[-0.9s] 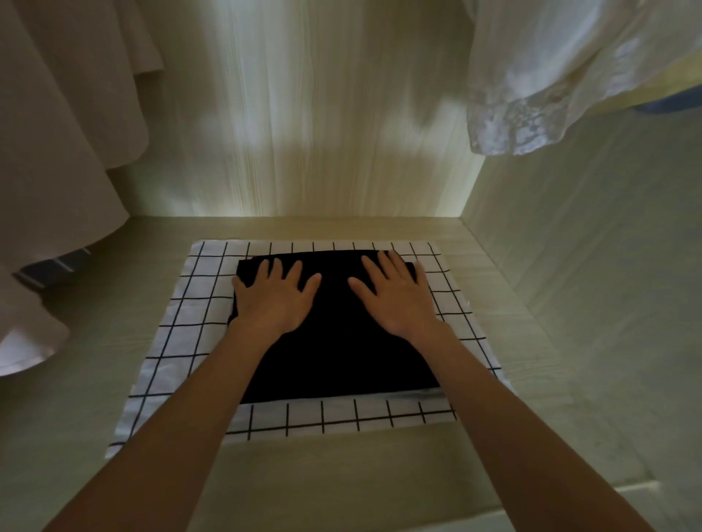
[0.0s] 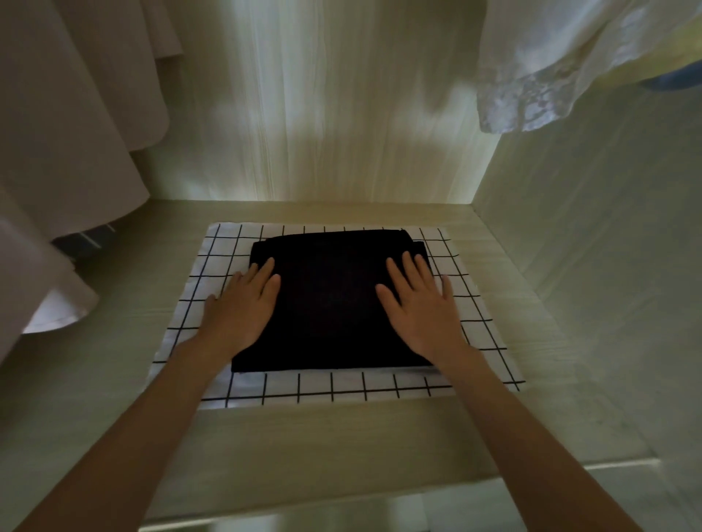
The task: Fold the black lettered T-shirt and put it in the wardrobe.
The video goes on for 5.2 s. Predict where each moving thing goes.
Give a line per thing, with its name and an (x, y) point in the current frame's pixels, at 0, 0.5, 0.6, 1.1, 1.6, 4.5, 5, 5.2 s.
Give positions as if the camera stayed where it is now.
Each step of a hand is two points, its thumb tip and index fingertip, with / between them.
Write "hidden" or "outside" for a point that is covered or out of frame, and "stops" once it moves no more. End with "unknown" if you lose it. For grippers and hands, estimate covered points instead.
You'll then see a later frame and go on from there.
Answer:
left hand: (277, 277)/(270, 256) (338, 259)/(330, 236) (335, 251)/(319, 236) (301, 237)/(293, 228) (329, 271)/(316, 244) unknown
right hand: (382, 285)/(391, 255) (344, 254)/(345, 237) (352, 248)/(355, 233) (372, 243)/(381, 219) (348, 271)/(358, 242) outside outside outside

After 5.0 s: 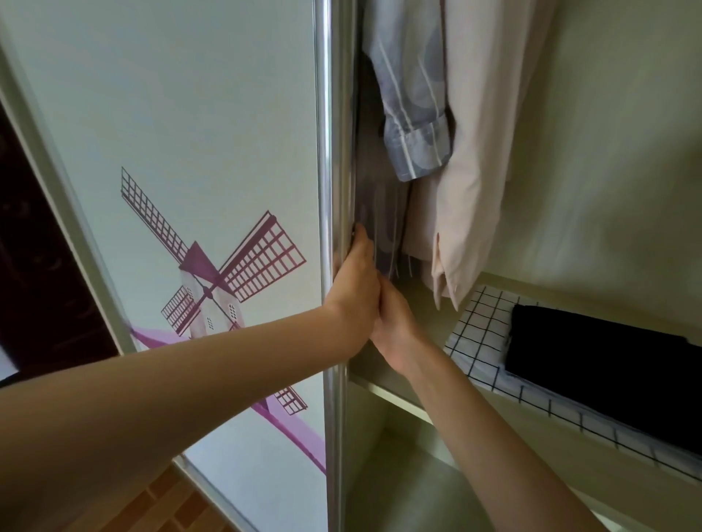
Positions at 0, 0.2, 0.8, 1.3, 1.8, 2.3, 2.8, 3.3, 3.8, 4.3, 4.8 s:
white sliding wardrobe door with purple pattern: (344, 269) (357, 265) (356, 258) (362, 254) (370, 271) (432, 283) (536, 322) (671, 336) outside outside outside
left hand: (348, 297)/(351, 266) (364, 306)/(361, 274) (371, 305)/(371, 271) (406, 309)/(370, 295) (445, 331)/(414, 318) (568, 395)/(521, 368) outside outside outside unknown
right hand: (374, 273)/(348, 269) (384, 279)/(360, 275) (380, 273)/(361, 275) (391, 282)/(377, 297) (441, 297)/(424, 307) (577, 342)/(534, 351) outside outside outside unknown

